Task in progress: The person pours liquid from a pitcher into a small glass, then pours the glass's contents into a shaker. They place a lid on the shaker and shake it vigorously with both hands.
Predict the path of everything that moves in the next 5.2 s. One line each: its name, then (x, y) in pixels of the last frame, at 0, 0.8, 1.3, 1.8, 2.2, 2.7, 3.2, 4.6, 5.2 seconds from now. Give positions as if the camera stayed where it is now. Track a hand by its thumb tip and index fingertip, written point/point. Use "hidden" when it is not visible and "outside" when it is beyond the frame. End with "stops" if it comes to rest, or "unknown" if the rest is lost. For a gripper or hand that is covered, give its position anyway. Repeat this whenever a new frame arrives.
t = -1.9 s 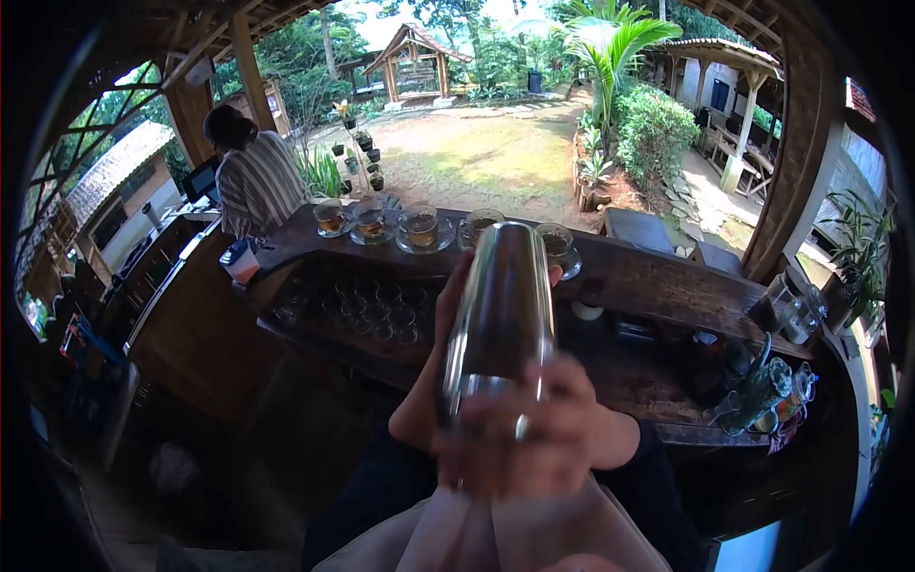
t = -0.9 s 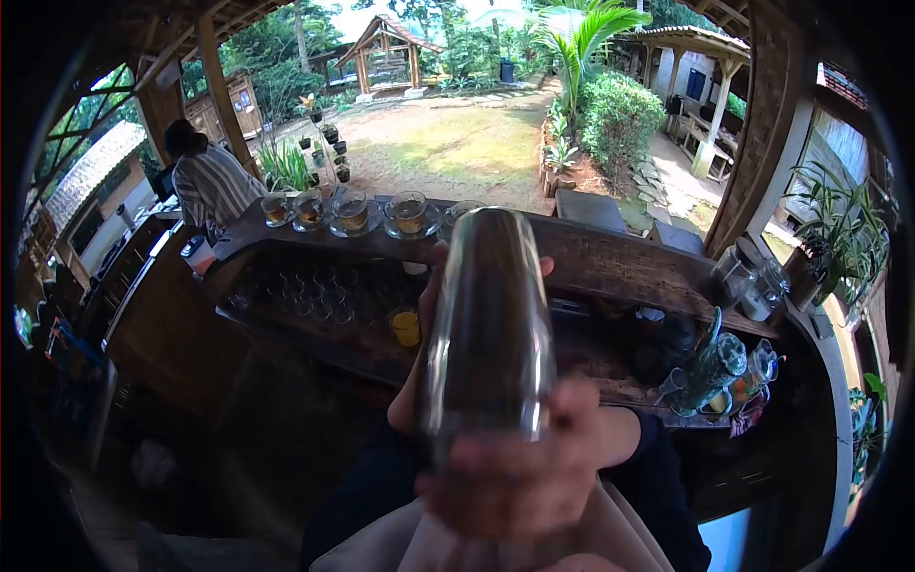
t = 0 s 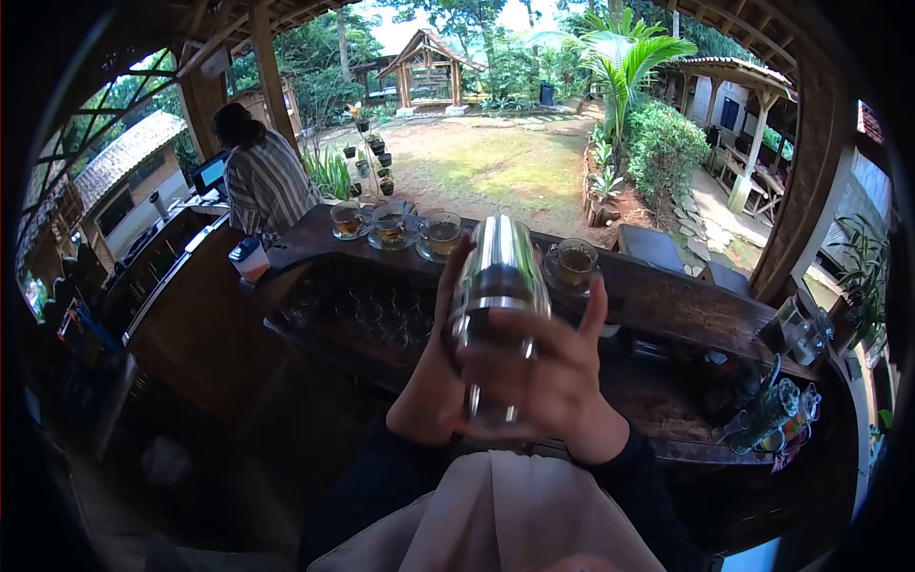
stainless steel cocktail shaker: (499, 303) (630, 296) (748, 328) (871, 381) hidden hidden (879, 367) (571, 277) (419, 323)
left hand: (460, 237)/(522, 239) (587, 274)/(628, 268) (705, 273)/(737, 277) (863, 349)/(869, 344) (875, 327)/(881, 344) (870, 324)/(881, 335) (868, 318)/(876, 332) (534, 269)/(564, 273) (405, 285)/(454, 271)
right hand: (470, 402)/(473, 374) (626, 344)/(650, 313) (757, 362)/(779, 334) unknown

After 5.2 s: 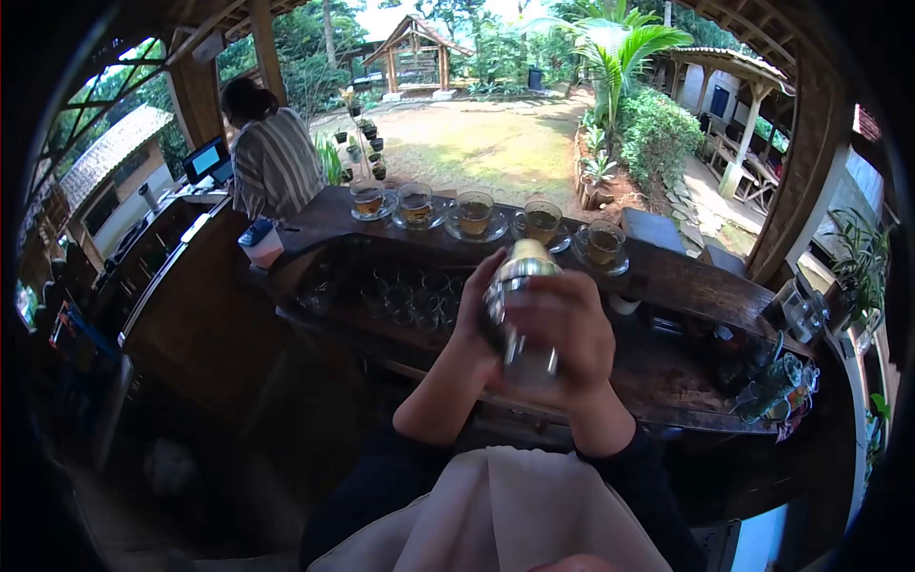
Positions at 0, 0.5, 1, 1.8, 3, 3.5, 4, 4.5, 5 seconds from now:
stainless steel cocktail shaker: (523, 297) (500, 315) (515, 328) (515, 255) (698, 307) (834, 311) (883, 362) hidden hidden
left hand: (496, 260)/(537, 247) (459, 243)/(513, 236) (460, 254)/(520, 243) (484, 233)/(520, 231) (644, 214)/(696, 208) (809, 243)/(826, 254) unknown
right hand: (501, 346)/(517, 326) (465, 386)/(470, 376) (484, 408)/(485, 393) (494, 293)/(508, 261) (631, 429)/(665, 435) (811, 382)/(851, 370) (860, 399)/(876, 400) unknown

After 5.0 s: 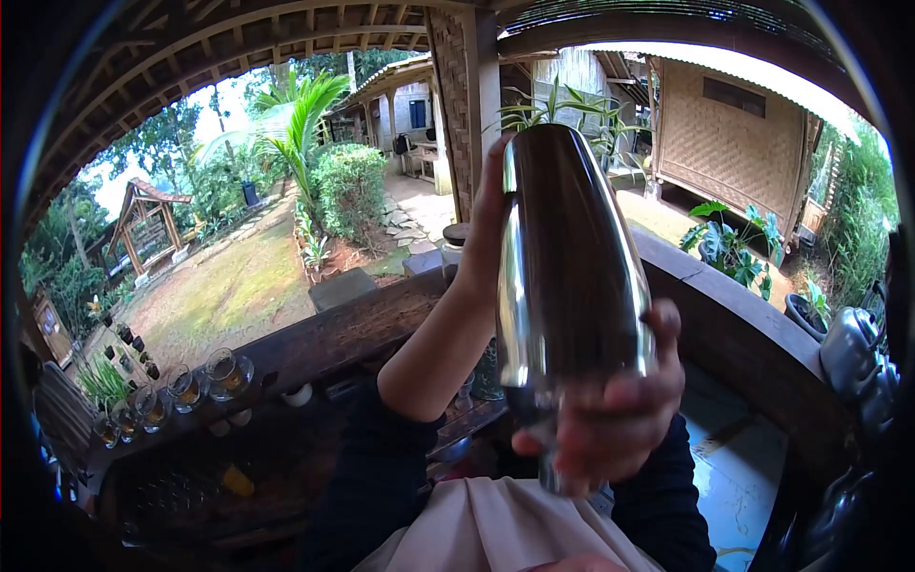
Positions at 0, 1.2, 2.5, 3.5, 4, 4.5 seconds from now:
stainless steel cocktail shaker: (569, 286) (397, 302) (134, 523) (140, 495) (181, 483) (363, 407)
left hand: (498, 175)/(541, 154) (350, 245)/(400, 243) (100, 468)/(116, 434) (113, 447)/(125, 431) (135, 420)/(154, 377) (285, 320)/(338, 279)
right hand: (533, 410)/(583, 428) (347, 350)/(380, 293) (156, 566)/outside (153, 545)/(136, 529) (197, 538)/(197, 554) (370, 473)/(374, 493)

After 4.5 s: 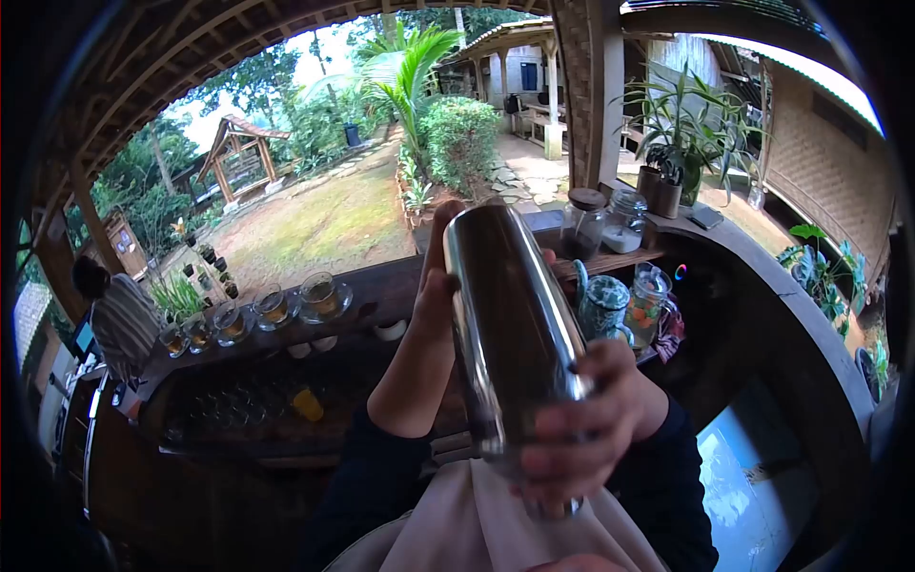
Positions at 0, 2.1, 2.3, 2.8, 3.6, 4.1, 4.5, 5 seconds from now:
stainless steel cocktail shaker: (515, 346) (698, 240) (650, 363) (343, 391) (217, 372) (200, 386) (193, 379) (202, 360)
left hand: (436, 244)/(498, 213) (669, 201)/(679, 193) (591, 206)/(655, 205) (355, 263)/(404, 253) (223, 361)/(242, 356) (211, 360)/(222, 352) (186, 351)/(202, 338) (198, 340)/(210, 328)
right hand: (507, 416)/(515, 437) (700, 279)/(755, 238) (577, 492)/(595, 541) (295, 485)/(261, 495) (205, 385)/(199, 367) (176, 410)/(175, 384) (186, 418)/(172, 392) (186, 376)/(182, 350)

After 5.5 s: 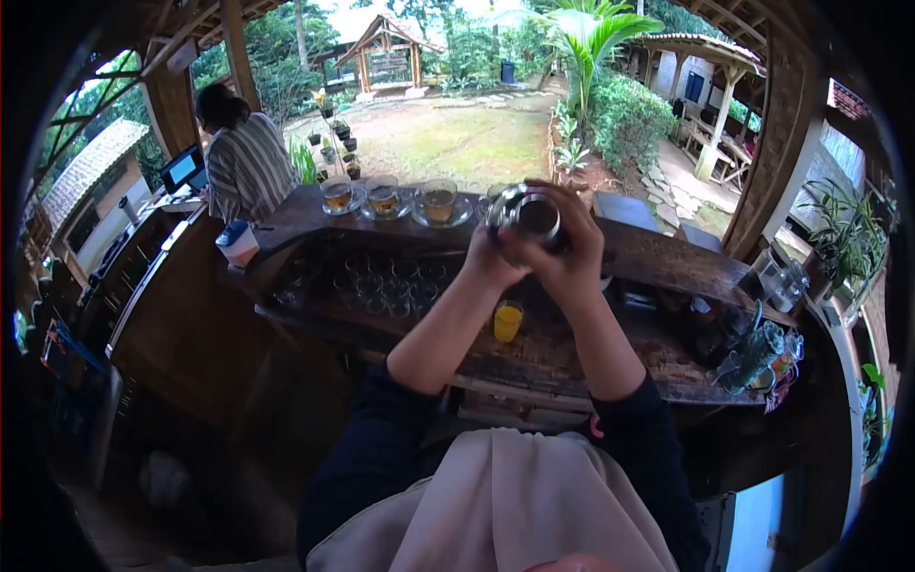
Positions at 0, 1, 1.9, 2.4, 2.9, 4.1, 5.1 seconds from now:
stainless steel cocktail shaker: (522, 217) (511, 293) (503, 281) (562, 318) (733, 353) (864, 299) (859, 339)
left hand: (491, 202)/(524, 201) (474, 181)/(536, 171) (490, 162)/(531, 169) (511, 178)/(573, 186) (703, 192)/(740, 216) (852, 246)/(856, 266) (860, 261)/(865, 276)
right hand: (506, 247)/(524, 199) (511, 383)/(489, 388) (494, 322)/(481, 280) (555, 434)/(540, 449) (707, 429)/(711, 443) (870, 327)/(888, 315) (841, 386)/(863, 377)

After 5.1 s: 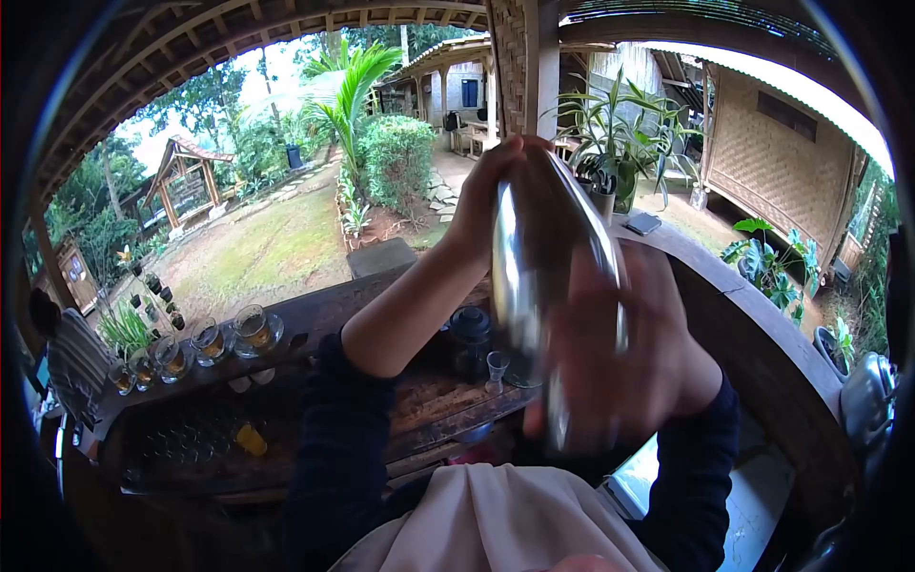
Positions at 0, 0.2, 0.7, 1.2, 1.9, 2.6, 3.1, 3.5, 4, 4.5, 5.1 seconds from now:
stainless steel cocktail shaker: (558, 275) (554, 226) (536, 199) (519, 177) (275, 433) (173, 298) (124, 328) (106, 344) (85, 365) (98, 415) (130, 475)
left hand: (509, 150)/(553, 161) (512, 128)/(549, 148) (503, 151)/(538, 155) (474, 124)/(504, 134) (220, 306)/(255, 266) (185, 291)/(210, 283) (144, 325)/(154, 312) (131, 335)/(146, 327) (94, 345)/(114, 331) (85, 360)/(107, 344) (79, 385)/(83, 350)
right hand: (533, 390)/(564, 361) (546, 295)/(575, 270) (542, 247)/(561, 200) (502, 236)/(537, 192) (277, 359)/(249, 316) (151, 386)/(126, 369) (89, 380)/(80, 350) (76, 382)/(70, 353) (66, 428)/(56, 400) (101, 468)/(82, 454) (184, 529)/(182, 569)

